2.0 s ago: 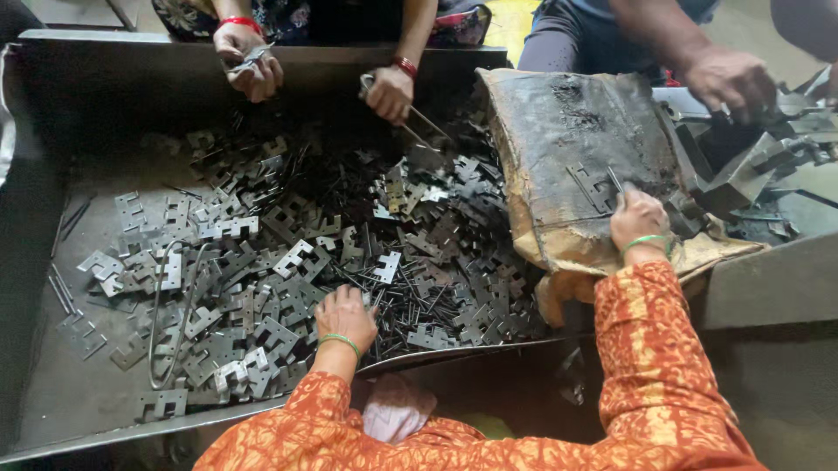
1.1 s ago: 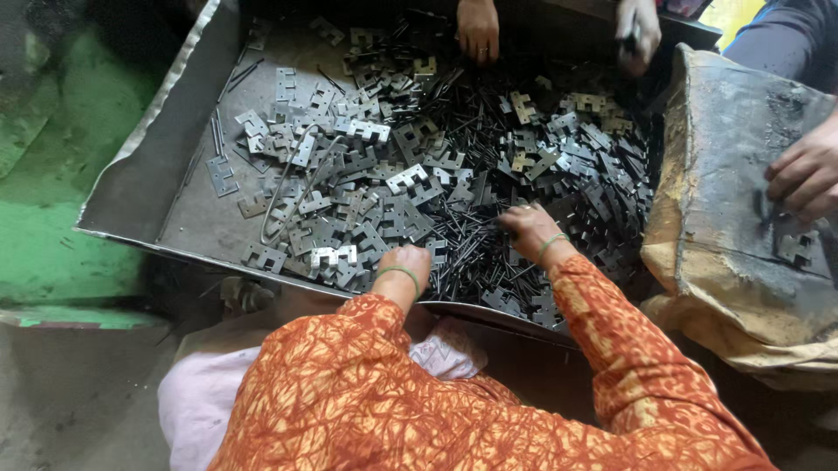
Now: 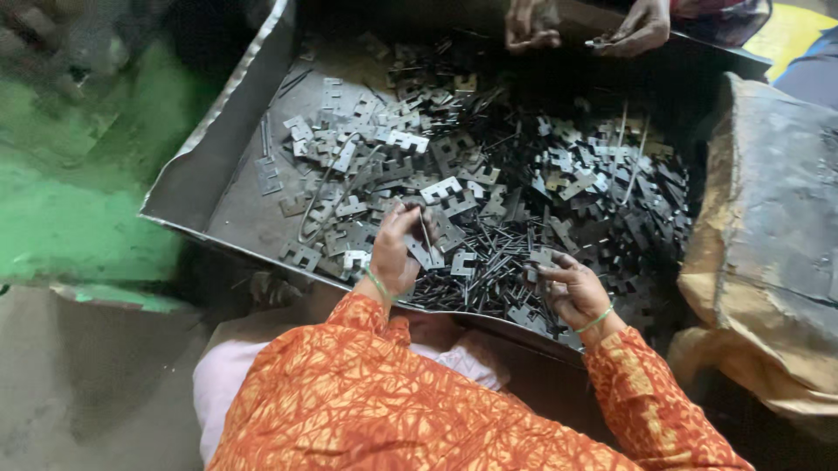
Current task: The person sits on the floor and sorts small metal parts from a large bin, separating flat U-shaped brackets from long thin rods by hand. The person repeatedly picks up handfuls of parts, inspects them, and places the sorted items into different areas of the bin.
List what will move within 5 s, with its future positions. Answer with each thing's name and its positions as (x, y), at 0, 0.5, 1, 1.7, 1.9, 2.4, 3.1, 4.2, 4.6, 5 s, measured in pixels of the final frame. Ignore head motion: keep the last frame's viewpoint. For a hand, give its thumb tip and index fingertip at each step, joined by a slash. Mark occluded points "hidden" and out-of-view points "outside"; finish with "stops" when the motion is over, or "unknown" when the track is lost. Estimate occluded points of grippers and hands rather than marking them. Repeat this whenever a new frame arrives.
notched metal bracket: (424, 249) (468, 273) hidden hidden hidden hidden hidden hidden hidden hidden
notched metal bracket: (545, 267) (477, 282) (822, 237) (817, 267) hidden hidden hidden hidden hidden hidden
notched metal bracket: hidden hidden hidden (379, 214) (409, 230) (434, 250) (466, 274) hidden hidden hidden
notched metal bracket: hidden hidden hidden hidden (576, 302) (568, 295) (477, 288) (814, 267) stops
notched metal bracket: hidden hidden hidden hidden hidden hidden hidden hidden (588, 261) (588, 278)
left hand: (416, 213)/(420, 214) (459, 234)/(480, 252) (411, 258)/(421, 241) (391, 222)/(384, 204) (420, 240)/(428, 220) (430, 267)/(429, 266) (458, 242)/(482, 251) (455, 268)/(457, 261) (455, 225)/(458, 202) (458, 241)/(462, 234)
right hand: (544, 271)/(541, 251) (487, 293)/(475, 262) (804, 249)/outside (585, 315)/(609, 287) (571, 303)/(576, 289) (576, 292)/(577, 277) (491, 299)/(483, 264) (591, 236)/(584, 212) (591, 261)/(588, 241) (588, 284)/(586, 273)

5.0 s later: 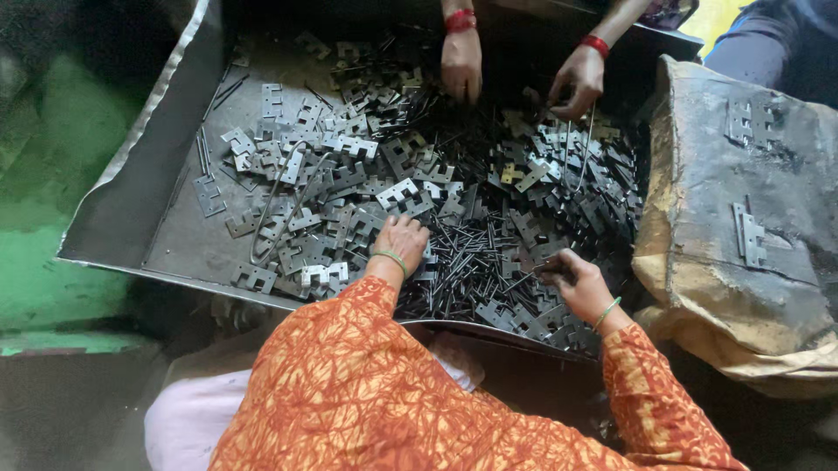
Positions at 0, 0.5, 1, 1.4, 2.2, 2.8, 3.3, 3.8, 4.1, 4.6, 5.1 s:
notched metal bracket: (404, 224) (407, 240) (409, 255) hidden hidden hidden hidden hidden hidden hidden hidden
notched metal bracket: (550, 266) (540, 263) (491, 240) (598, 220) (754, 236) hidden hidden hidden hidden hidden hidden
notched metal bracket: hidden hidden hidden hidden (415, 264) (368, 224) (405, 227) (433, 229) (439, 270) hidden hidden
notched metal bracket: hidden hidden hidden hidden hidden (551, 309) (508, 240) (549, 242) (517, 249) (482, 260) (766, 211)
left hand: (418, 242)/(423, 234) (416, 252)/(418, 239) (412, 231)/(426, 231) (443, 288)/(439, 265) (423, 266)/(417, 263) (383, 242)/(383, 211) (440, 271)/(435, 262) (446, 232)/(442, 224) (436, 240)/(448, 230) (455, 275)/(439, 261) (419, 284)/(417, 262)
right hand: (549, 273)/(547, 263) (533, 264)/(532, 249) (486, 261)/(488, 227) (619, 240)/(615, 224) (575, 316)/(556, 278) (548, 314)/(538, 295) (522, 222)/(519, 217) (550, 230)/(542, 222) (514, 258)/(508, 248) (500, 273)/(490, 248) (746, 232)/(771, 194)

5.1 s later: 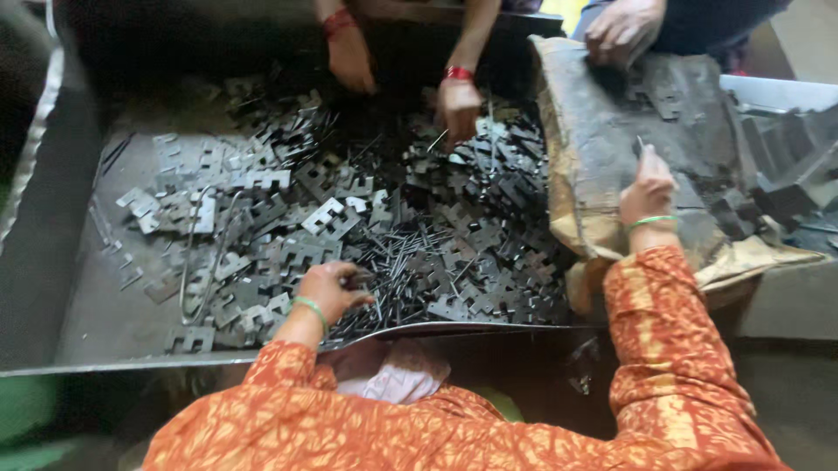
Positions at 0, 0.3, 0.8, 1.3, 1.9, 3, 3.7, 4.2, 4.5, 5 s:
notched metal bracket: (644, 152) (633, 171) stops
notched metal bracket: hidden (305, 256) (380, 262) (375, 269) hidden hidden hidden hidden hidden hidden
notched metal bracket: hidden hidden (449, 236) (387, 276) (666, 159) (658, 174) stops
notched metal bracket: hidden hidden hidden hidden hidden (361, 274) (321, 277) hidden hidden hidden
notched metal bracket: hidden hidden hidden hidden hidden (468, 220) (451, 234) (454, 246) (690, 142) (681, 182)
left hand: (367, 296)/(360, 275) (328, 243)/(331, 235) (376, 272)/(375, 253) (355, 249)/(383, 246) (275, 298)/(274, 290) (357, 277)/(359, 260) (317, 268)/(317, 239) (387, 277)/(366, 259) (340, 296)/(307, 255) (359, 297)/(360, 267)
right hand: (636, 174)/(646, 136) (488, 220)/(480, 195) (456, 233)/(447, 223) (401, 273)/(384, 247) (671, 165)/(679, 136) (477, 203)/(474, 190) (447, 251)/(441, 233) (466, 241)/(459, 227) (690, 161)/(695, 144) (482, 208)/(478, 195)

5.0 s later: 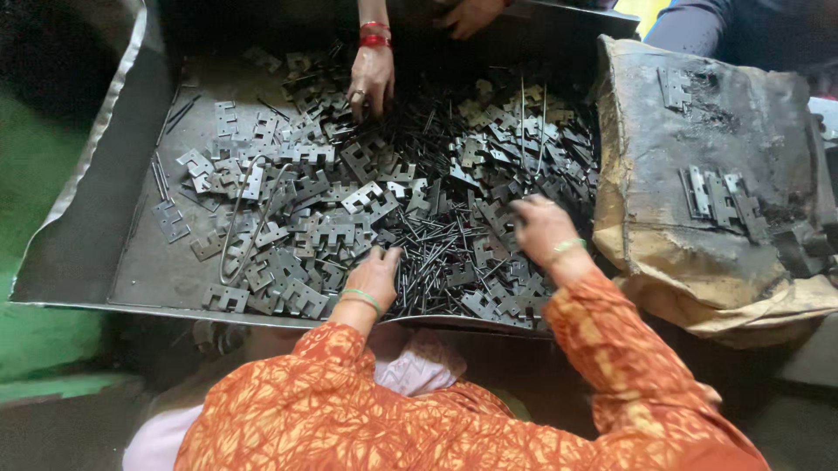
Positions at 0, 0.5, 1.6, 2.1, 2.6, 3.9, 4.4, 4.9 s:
notched metal bracket: hidden hidden (359, 262) (373, 274) (411, 264) hidden hidden hidden
notched metal bracket: hidden hidden (473, 232) (519, 238) (420, 268) (730, 197) stops
notched metal bracket: hidden hidden hidden hidden hidden (347, 242) (360, 244) (372, 246)
notched metal bracket: hidden hidden hidden hidden hidden hidden (496, 280) (495, 243)
left hand: (387, 283)/(392, 253) (387, 280)/(390, 261) (354, 232)/(355, 231) (374, 241)/(377, 241) (395, 236)/(419, 239) (336, 234)/(346, 229) (419, 291)/(404, 281) (390, 242)/(389, 244)
right hand: (524, 210)/(521, 196) (495, 217)/(499, 199) (451, 238)/(463, 222) (511, 249)/(510, 237) (427, 281)/(421, 262) (520, 260)/(516, 237) (496, 295)/(490, 283) (506, 246)/(501, 229)

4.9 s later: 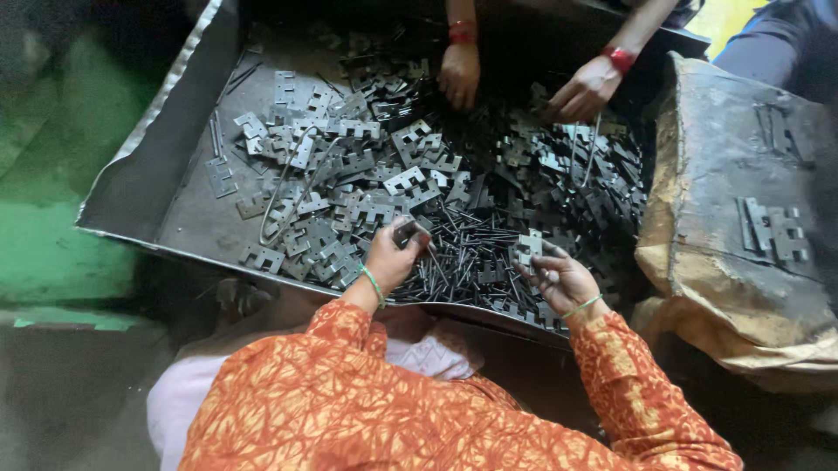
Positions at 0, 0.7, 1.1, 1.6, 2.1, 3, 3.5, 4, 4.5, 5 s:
notched metal bracket: (529, 249) (498, 254) (744, 201) (740, 222) (740, 222) hidden hidden hidden hidden hidden
notched metal bracket: hidden hidden hidden hidden (362, 206) (406, 246) hidden hidden hidden hidden
notched metal bracket: hidden hidden hidden hidden (549, 292) (509, 264) (502, 247) (744, 214) stops
notched metal bracket: hidden hidden hidden hidden hidden hidden hidden hidden (395, 222) (420, 234)
left hand: (426, 231)/(424, 234) (398, 258)/(373, 235) (377, 283)/(360, 249) (404, 275)/(410, 264) (368, 213)/(372, 181) (417, 230)/(423, 229) (454, 265)/(440, 252) (396, 261)/(398, 254) (393, 219)/(401, 208) (443, 268)/(436, 258)
right hand: (540, 253)/(537, 235) (511, 264)/(501, 237) (725, 228)/(753, 187) (555, 309)/(544, 266) (549, 320)/(537, 302) (524, 261)/(514, 256) (516, 263)/(511, 240) (713, 227)/(732, 195) (559, 319)/(548, 280) (547, 281)/(546, 261)

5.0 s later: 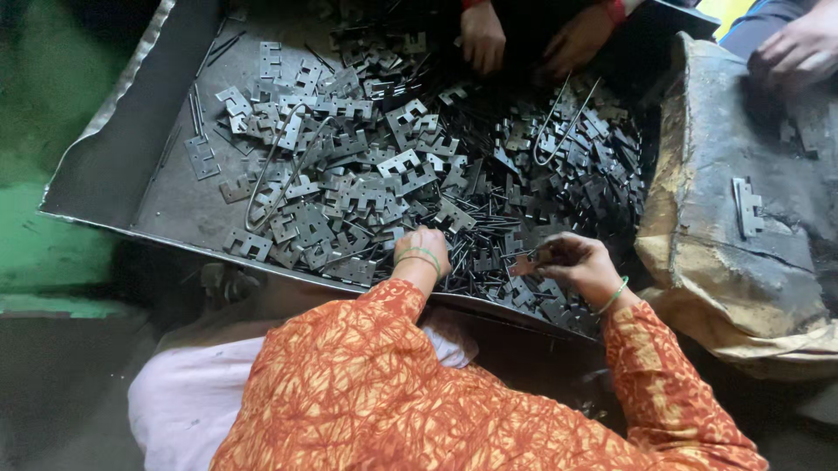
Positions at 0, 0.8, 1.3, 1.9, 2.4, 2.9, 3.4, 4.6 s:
notched metal bracket: (414, 220) (454, 241) hidden hidden hidden hidden hidden hidden
notched metal bracket: (526, 264) (471, 261) (583, 229) (772, 223) stops
notched metal bracket: hidden hidden hidden (377, 242) (400, 232) (429, 219) (413, 223) (429, 245)
notched metal bracket: hidden hidden hidden hidden hidden (551, 263) (567, 211) (517, 221)
left hand: (436, 254)/(430, 243) (468, 238)/(467, 233) (338, 279)/(339, 244) (372, 250)/(369, 232) (431, 260)/(428, 242) (434, 226)/(439, 193) (409, 218)/(413, 203) (440, 220)/(448, 220)
right hand: (541, 269)/(541, 249) (469, 266)/(463, 233) (598, 244)/(598, 216) (624, 247)/(623, 226) (549, 315)/(543, 273) (536, 280)/(536, 255) (570, 203)/(576, 188) (508, 232)/(507, 221)

